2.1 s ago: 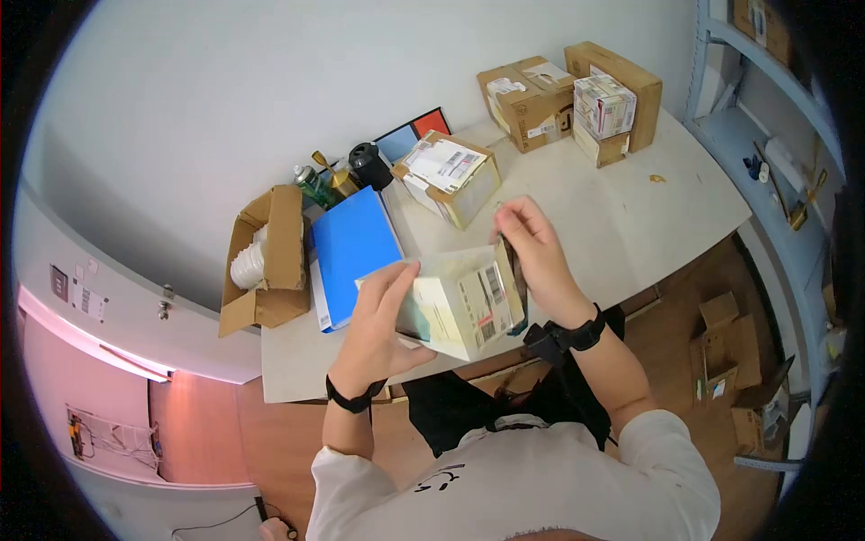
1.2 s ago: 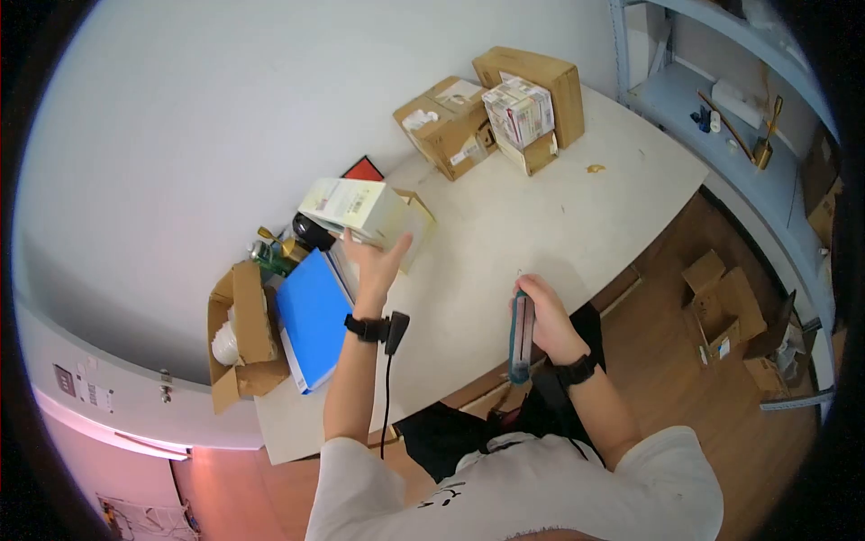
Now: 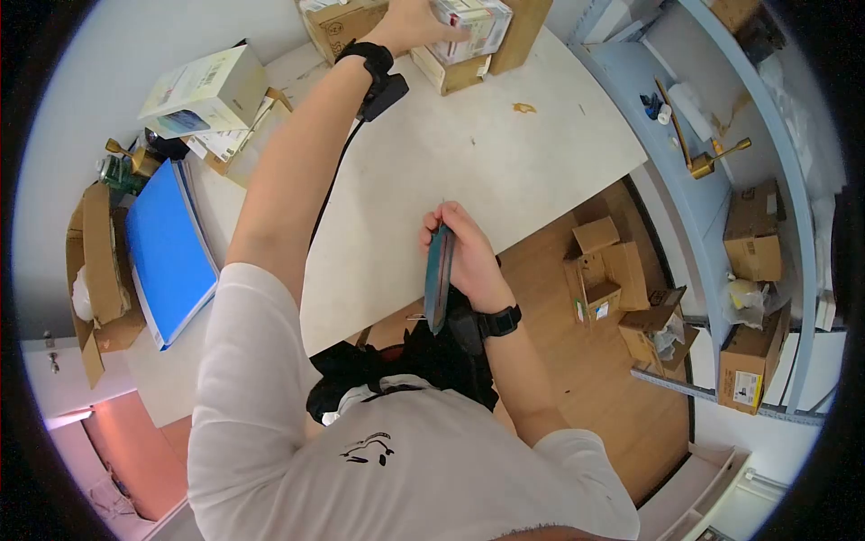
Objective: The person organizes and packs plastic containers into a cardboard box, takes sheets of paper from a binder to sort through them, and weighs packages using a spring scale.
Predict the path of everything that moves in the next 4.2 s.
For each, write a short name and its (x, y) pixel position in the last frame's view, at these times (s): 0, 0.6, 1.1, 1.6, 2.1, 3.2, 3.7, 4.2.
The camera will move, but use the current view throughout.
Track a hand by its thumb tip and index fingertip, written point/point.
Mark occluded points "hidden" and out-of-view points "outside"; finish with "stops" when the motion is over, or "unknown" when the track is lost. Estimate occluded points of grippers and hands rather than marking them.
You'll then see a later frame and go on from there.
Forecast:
teal spring scale: (438, 277) (379, 291) (278, 332) (276, 324) (307, 326) hidden (361, 278) (373, 271)
small white and red box with barcode labels: (470, 27) (301, 131) (202, 235) (211, 239) (218, 242) (219, 227) (220, 222) (228, 224)
left hand: (462, 34)/outside (332, 191)/(225, 132) (258, 285)/(135, 292) (262, 287)/(145, 275) (269, 292)/(149, 274) (259, 269)/(180, 244) (260, 260)/(186, 229) (257, 255)/(196, 218)
right hand: (445, 208)/(440, 215) (381, 227)/(382, 232) (267, 292)/(268, 286) (268, 292)/(266, 288) (279, 294)/(276, 291) (277, 272)/(288, 271) (283, 267)/(287, 263) (296, 261)/(290, 257)

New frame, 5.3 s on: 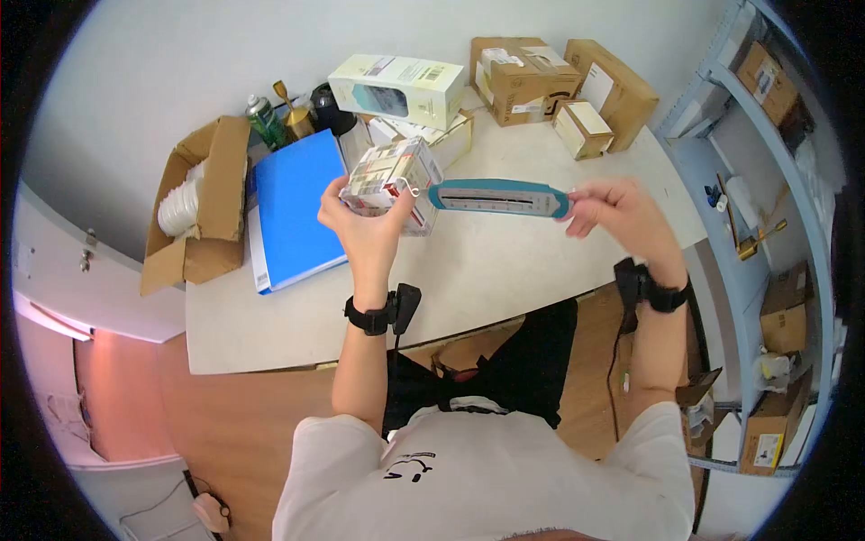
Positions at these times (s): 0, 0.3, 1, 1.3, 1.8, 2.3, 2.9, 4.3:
teal spring scale: (499, 199) (512, 132) (496, 27) (497, 5) outside outside outside (502, 256)
small white and red box with barcode labels: (393, 183) (439, 224) (490, 185) (486, 184) (505, 181) (510, 186) (475, 199) (469, 185)
left hand: (408, 192)/(341, 180) (453, 212)/(391, 184) (402, 189)/(372, 169) (375, 183)/(384, 186) (412, 217)/(409, 211) (417, 221)/(412, 214) (391, 195)/(466, 198) (469, 196)/(421, 166)
right hand: (575, 204)/(560, 205) (552, 45)/(548, 51) outside outside outside unknown

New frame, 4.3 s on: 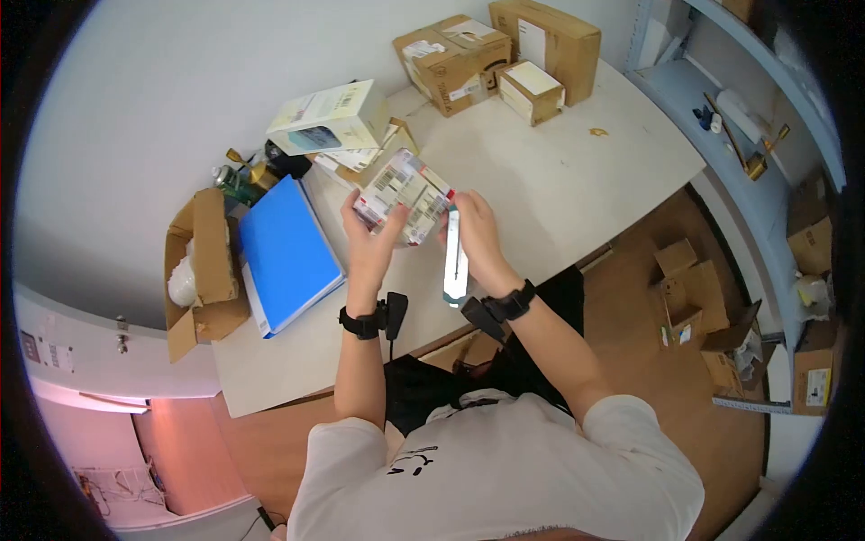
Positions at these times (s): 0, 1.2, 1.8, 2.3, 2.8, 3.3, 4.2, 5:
teal spring scale: (456, 257) (464, 236) (514, 248) (527, 256) (533, 255) (536, 244) (506, 94) (575, 275)
small white and red box with barcode labels: (404, 196) (419, 196) (357, 195) stops
taped brown cardboard box with torn labels: (451, 62) (451, 62) (451, 62) (451, 62) (451, 62) (454, 62) (442, 86) (471, 194)
left hand: (401, 209)/(358, 192) (412, 208)/(370, 190) (458, 205)/(445, 176) (458, 152)/(450, 139) (450, 87)/(437, 65) (436, 50)/(403, 70) (437, 85)/(414, 83) (454, 279)/(409, 215)
right hand: (460, 194)/(447, 206) (478, 175)/(469, 182) (524, 195)/(515, 203) (530, 201)/(519, 209) (534, 200)/(524, 209) (538, 189)/(527, 197) (512, 46)/(504, 55) (594, 207)/(581, 218)

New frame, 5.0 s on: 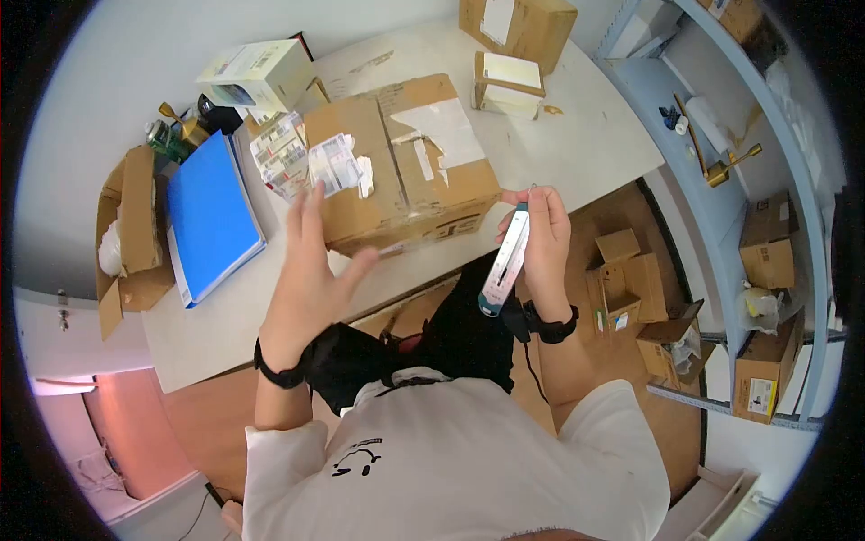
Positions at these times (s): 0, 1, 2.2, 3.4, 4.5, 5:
teal spring scale: (506, 260) (487, 249) (465, 241) stops
left hand: (367, 255)/(321, 181) (396, 234)/(389, 220) (397, 233)/(385, 222) (405, 220)/(392, 216) (424, 220)/(419, 203) (419, 222)/(418, 205)
right hand: (535, 189)/(519, 199) (497, 203)/(493, 196) (441, 216)/(453, 213) (438, 212)/(448, 210) stops

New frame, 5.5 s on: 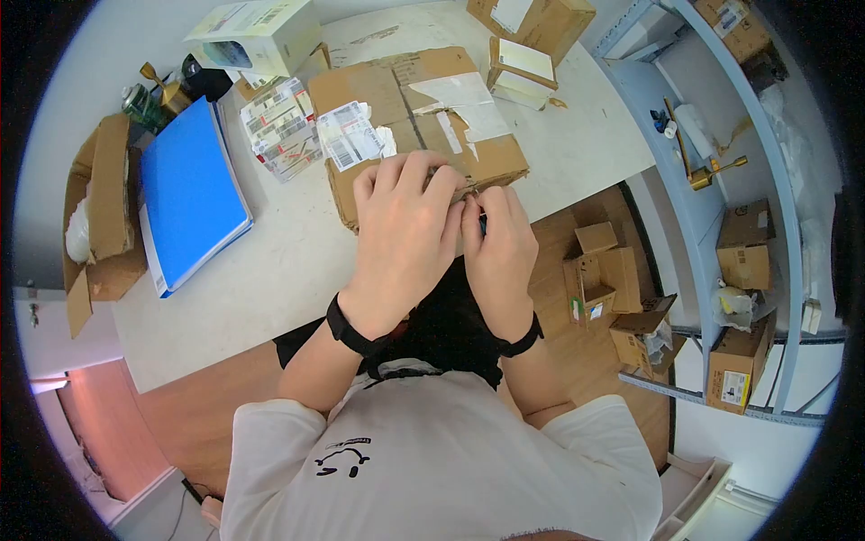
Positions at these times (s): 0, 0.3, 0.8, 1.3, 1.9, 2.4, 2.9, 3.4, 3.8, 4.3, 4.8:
teal spring scale: (482, 225) (484, 226) (488, 257) (499, 267) (547, 263) (578, 275) (469, 267) (485, 267) (536, 281) (622, 285) (551, 104)
left hand: (452, 207)/(456, 184) (458, 203)/(457, 184) (458, 198)/(457, 183) (457, 202)/(459, 187) (456, 203)/(457, 188) (454, 205)/(460, 194) (456, 203)/(458, 190) (459, 198)/(456, 193) (455, 198)/(455, 191) (451, 196)/(449, 192) (463, 210)/(429, 131)
right hand: (473, 202)/(484, 207) (470, 211)/(483, 210) (472, 261)/(486, 224) (497, 315)/(502, 265) (583, 318)/(588, 268) (647, 316)/(633, 273) (561, 256)/(560, 253) (476, 284)/(499, 255) (552, 308)/(572, 288) (719, 281)/(704, 267) (659, 41)/(624, 50)

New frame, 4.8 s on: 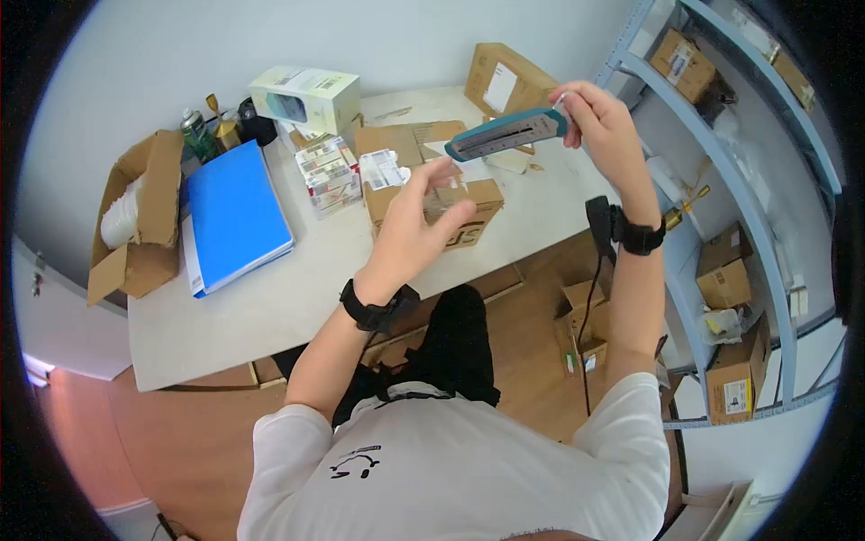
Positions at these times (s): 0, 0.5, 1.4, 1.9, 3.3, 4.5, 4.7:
teal spring scale: (507, 134) (507, 234) (467, 257) (429, 245) (429, 257) (426, 262) (439, 258)
left hand: (468, 205)/(448, 161) (438, 217)/(464, 216) (455, 245)/(449, 228) (445, 264)/(439, 242) (421, 239)/(418, 220) (419, 236)/(420, 215) (429, 246)/(421, 215)
right hand: (565, 96)/(549, 106) (559, 240)/(548, 248) (492, 303)/(468, 261) (443, 242)/(427, 249) (441, 243)/(436, 259) (434, 245)/(422, 263) (450, 247)/(439, 259)

